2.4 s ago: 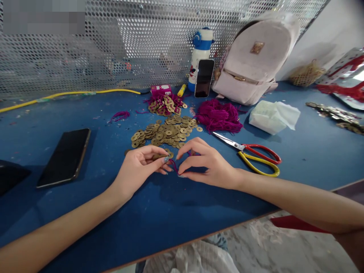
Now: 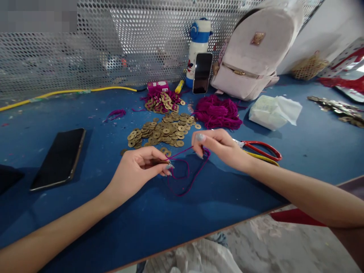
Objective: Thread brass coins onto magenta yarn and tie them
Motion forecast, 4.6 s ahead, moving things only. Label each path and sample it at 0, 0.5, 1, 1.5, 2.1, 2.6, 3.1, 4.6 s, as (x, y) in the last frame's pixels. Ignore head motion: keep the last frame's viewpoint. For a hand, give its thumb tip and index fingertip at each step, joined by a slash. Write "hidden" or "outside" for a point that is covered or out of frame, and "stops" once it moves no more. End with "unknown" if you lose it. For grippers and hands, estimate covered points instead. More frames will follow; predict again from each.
magenta yarn strand: (185, 163) (186, 167) (185, 171) (184, 173) (181, 172) (181, 174) (184, 177) (183, 177)
strung bunch of brass coins: (163, 163) (160, 161) (166, 166) (164, 164) (162, 166) (165, 168) stops
left hand: (171, 166)/(168, 165) (168, 161)/(167, 146) (173, 169)/(173, 167) (171, 167)/(171, 165) (169, 166)/(174, 151) (173, 169)/(175, 169) (175, 171)/(175, 172) (173, 168)/(175, 167)
right hand: (195, 137)/(201, 159) (199, 127)/(203, 148) (188, 149)/(189, 169) (180, 161)/(180, 157) (179, 162)/(183, 164) (179, 159)/(179, 160) (186, 148)/(177, 143) (179, 164)/(176, 165)

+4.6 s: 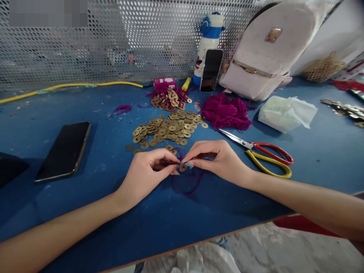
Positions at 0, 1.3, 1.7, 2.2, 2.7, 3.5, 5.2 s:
magenta yarn strand: (189, 176) (190, 176) (190, 175) (194, 166) (195, 168) (214, 157) (209, 140)
single brass coin: (183, 167) (182, 162) (182, 161) (190, 148) (191, 149) hidden (178, 158)
left hand: (179, 166)/(181, 165) (180, 165)/(180, 165) (180, 165)/(180, 165) (178, 161)/(178, 144) (178, 160)/(179, 146) (179, 164)/(180, 147) (178, 160)/(176, 160)
right hand: (186, 162)/(183, 163) (187, 162)/(186, 162) (187, 159)/(186, 161) (207, 123)/(210, 129) (197, 143)/(195, 144) (297, 66)/(303, 57) unknown

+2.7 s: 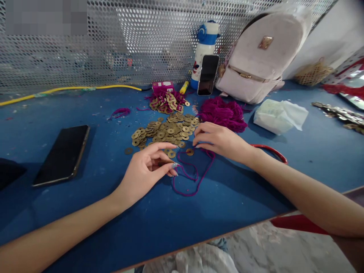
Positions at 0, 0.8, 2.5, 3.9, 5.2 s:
magenta yarn strand: (193, 171) (211, 159) (206, 143) (196, 152) (185, 160)
single brass coin: (189, 152) hidden (177, 161) stops
left hand: (176, 163)/(177, 149) (177, 167)/(178, 150) (177, 163)/(174, 163) stops
right hand: (195, 145)/(193, 147) (283, 77)/(288, 68) unknown

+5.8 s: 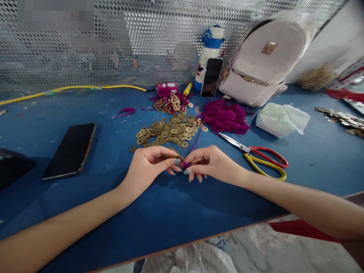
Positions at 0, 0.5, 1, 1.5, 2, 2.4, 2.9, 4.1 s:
magenta yarn strand: (187, 162) (187, 161) (189, 158) (192, 151) (197, 157) (195, 158) stops
left hand: (178, 160)/(178, 157) (179, 159)/(178, 156) (180, 159)/(178, 154) (184, 164)/(181, 152) (183, 161)/(175, 148) (182, 160)/(172, 147) (184, 163)/(177, 148) (180, 161)/(176, 158)
right hand: (185, 169)/(182, 166) (184, 172)/(179, 162) (191, 156)/(191, 158) (190, 161)/(183, 164) (189, 160)/(183, 162) (186, 162)/(181, 161) (186, 161)/(186, 163) (187, 159)/(185, 160)

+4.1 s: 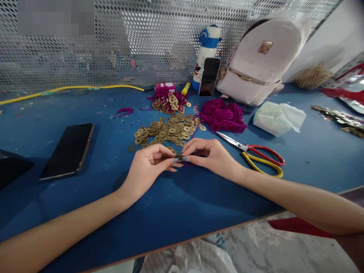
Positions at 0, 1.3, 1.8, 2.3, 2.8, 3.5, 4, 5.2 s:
magenta yarn strand: (191, 155) (189, 158) (189, 159) (191, 158) (190, 158) (192, 160) (190, 164) (193, 143)
right hand: (184, 158)/(183, 159) (184, 155)/(183, 158) (183, 157)/(183, 155) (187, 157)/(182, 153) (184, 161)/(180, 151) (187, 152)/(181, 152) (185, 162)/(178, 161) (223, 116)/(208, 107)

